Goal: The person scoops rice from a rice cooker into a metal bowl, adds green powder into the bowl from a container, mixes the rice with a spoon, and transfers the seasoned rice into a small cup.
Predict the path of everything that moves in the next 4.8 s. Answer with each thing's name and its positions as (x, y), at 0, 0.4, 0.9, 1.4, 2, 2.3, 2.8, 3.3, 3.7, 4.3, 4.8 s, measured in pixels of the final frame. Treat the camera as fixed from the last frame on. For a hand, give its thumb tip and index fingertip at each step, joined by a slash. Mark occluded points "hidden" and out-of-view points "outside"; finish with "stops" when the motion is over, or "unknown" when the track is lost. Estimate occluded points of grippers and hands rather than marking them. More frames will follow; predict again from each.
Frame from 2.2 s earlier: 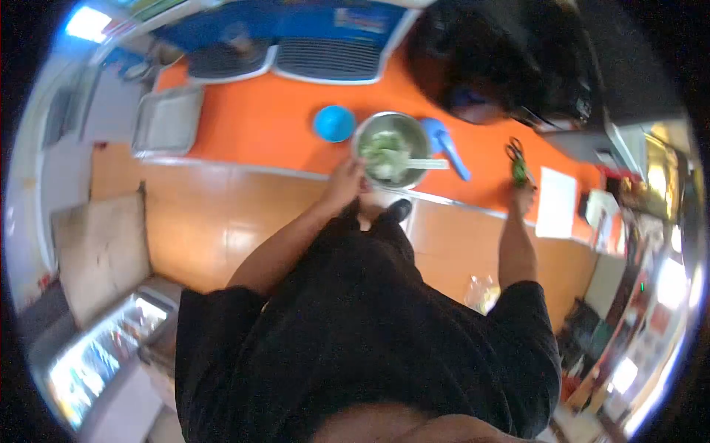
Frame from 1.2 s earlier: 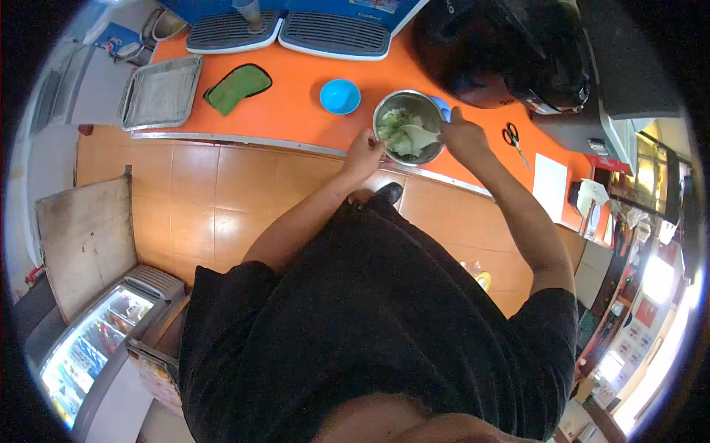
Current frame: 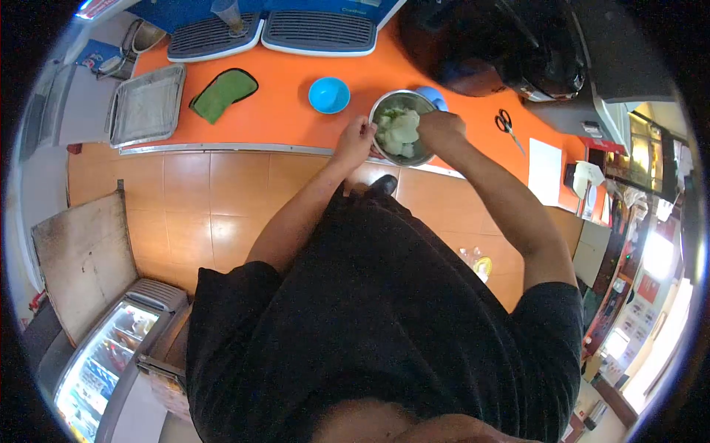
white rice paddle: (409, 126) (422, 117) (413, 113) (412, 140) (409, 141) (407, 139) (405, 137) (417, 134) (415, 130) (404, 144) (410, 142)
left hand: (374, 125)/(370, 129) (373, 128)/(368, 132) (376, 126)/(371, 133) (375, 130)/(369, 136) (376, 135)/(375, 139) (379, 143)/(378, 144) (375, 140)/(374, 143) (376, 138)/(375, 144) (376, 137)/(375, 143) (376, 140)/(375, 145) (381, 144)/(379, 149)
right hand: (426, 133)/(432, 132) (440, 131)/(443, 134) (436, 125)/(440, 127) (428, 147)/(431, 149) (424, 149)/(427, 149) (421, 142)/(425, 142) (430, 151)/(430, 148) (437, 139)/(443, 140) (427, 133)/(434, 133) (422, 149)/(428, 147) (430, 140)/(431, 141)

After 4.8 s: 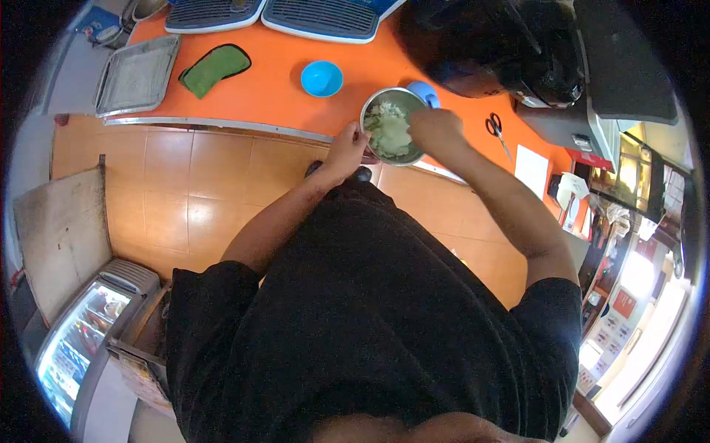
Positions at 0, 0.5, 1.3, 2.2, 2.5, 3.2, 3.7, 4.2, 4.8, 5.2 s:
metal bowl: (396, 126) (397, 124) (406, 115) (403, 113) (403, 114) (407, 113) (407, 112) (408, 113) stops
white rice paddle: (399, 133) (399, 109) hidden (403, 116) (408, 97) (414, 111) (405, 119) (409, 114) (409, 100) (414, 108)
left hand: (369, 132)/(367, 137) (369, 129)/(367, 132) (380, 126)/(378, 132) (377, 126)/(377, 127) (380, 126)/(380, 129) (387, 130)/(386, 134) stops
right hand: (420, 133)/(421, 134) (417, 118)/(417, 118) (418, 132)/(421, 132) (425, 124)/(424, 125) (425, 111)/(425, 111) (443, 115)/(445, 114) (421, 126)/(424, 124) (431, 118)/(433, 118) (431, 103)/(430, 99) (432, 120)/(432, 117)

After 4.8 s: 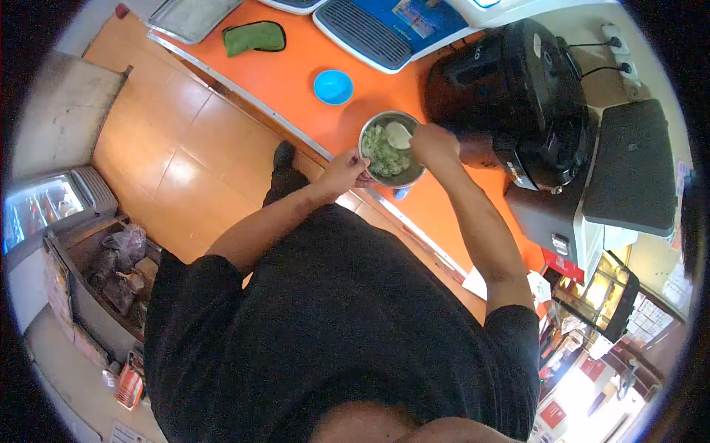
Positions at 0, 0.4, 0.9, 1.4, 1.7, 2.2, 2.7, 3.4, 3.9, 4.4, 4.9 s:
metal bowl: (393, 148) (397, 152) (395, 149) (395, 149) (395, 142) (389, 139) (388, 134) stops
white rice paddle: (401, 136) (402, 145) (403, 156) (397, 157) (403, 146) (405, 140) (389, 135) (390, 147) (399, 143) (381, 150) (380, 141)
left hand: (369, 158)/(366, 161) (370, 156)/(370, 160) (369, 159)/(367, 164) (367, 158)/(366, 161) (368, 158)/(367, 160) (364, 144)/(363, 144) (362, 139)/(357, 135) (365, 143)/(358, 138) (360, 140)/(356, 137) stops
right hand: (419, 146)/(421, 143) (415, 165)/(417, 164) (424, 172)/(428, 173) (414, 167)/(417, 167) (423, 153)/(424, 155) (425, 150)/(429, 149) (401, 140)/(407, 150) (406, 154)/(413, 157) (402, 151)/(413, 158) (392, 158)/(399, 168) (394, 150)/(402, 153)

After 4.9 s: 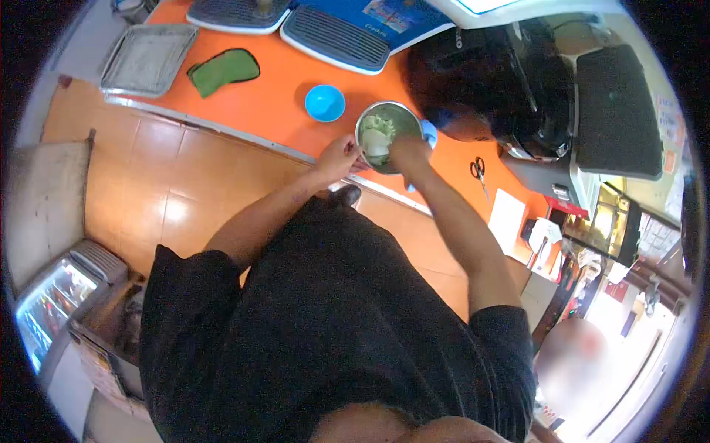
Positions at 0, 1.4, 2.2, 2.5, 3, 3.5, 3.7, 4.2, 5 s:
metal bowl: (389, 137) (398, 139) (447, 175) (479, 197) (489, 192) (489, 192) (489, 192) (500, 196) (513, 209)
white rice paddle: (379, 143) hidden (422, 164) (422, 164) (489, 201) (498, 193) (501, 196) (485, 192) (504, 200)
small blue cup: (324, 103) (324, 103) (324, 103) (324, 103) (317, 98) (435, 193) (447, 193) (448, 196) (449, 184)
black-handled scissors: (480, 177) (480, 177) (479, 171) (494, 147) stops
left hand: (362, 145)/(358, 150) (362, 146)/(363, 144) (398, 190)/(392, 179) (446, 205)/(444, 203) (322, 99)/(283, 104) (433, 187)/(436, 174) (453, 182)/(453, 168) (474, 180)/(471, 176) (460, 201)/(445, 171)
right hand: (395, 149)/(402, 148) (402, 159)/(403, 156) (469, 184)/(472, 175) (496, 166)/(494, 160) (498, 210)/(498, 206) (505, 202)/(503, 201) (508, 201)/(506, 202) (494, 198)/(491, 197) (512, 209)/(505, 209)

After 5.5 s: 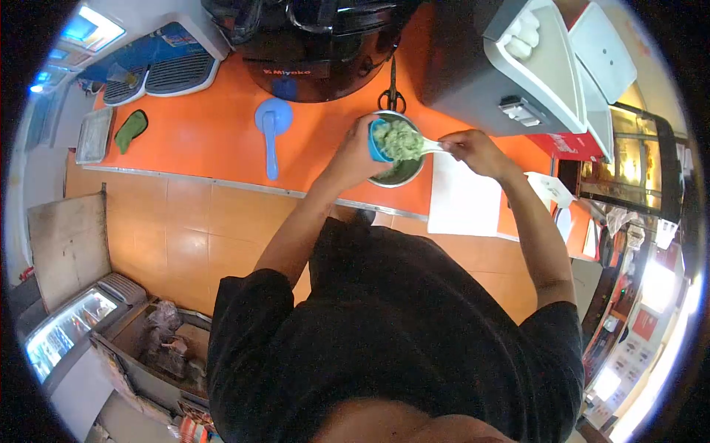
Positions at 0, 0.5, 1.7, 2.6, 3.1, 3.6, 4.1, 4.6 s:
white rice paddle: (419, 145) (407, 145) (391, 162) (418, 159) (412, 162) (405, 156) (407, 155) (427, 159)
small blue cup: (382, 141) (377, 139) (355, 141) (361, 150) (383, 147) (376, 144) (372, 150) (358, 153)
left hand: (391, 164)/(377, 117) (389, 158)/(370, 117) (362, 159)/(347, 126) (371, 170)/(354, 130) (361, 133)/(384, 135) (359, 129)/(381, 133) (347, 134)/(374, 132) (336, 135)/(350, 135)
right hand: (445, 145)/(441, 147) (442, 175)/(432, 153) (402, 158)/(404, 159) (439, 171)/(433, 167) (442, 211)/(433, 182) (426, 170)/(441, 194) (433, 176)/(428, 179) (450, 171)/(456, 175)

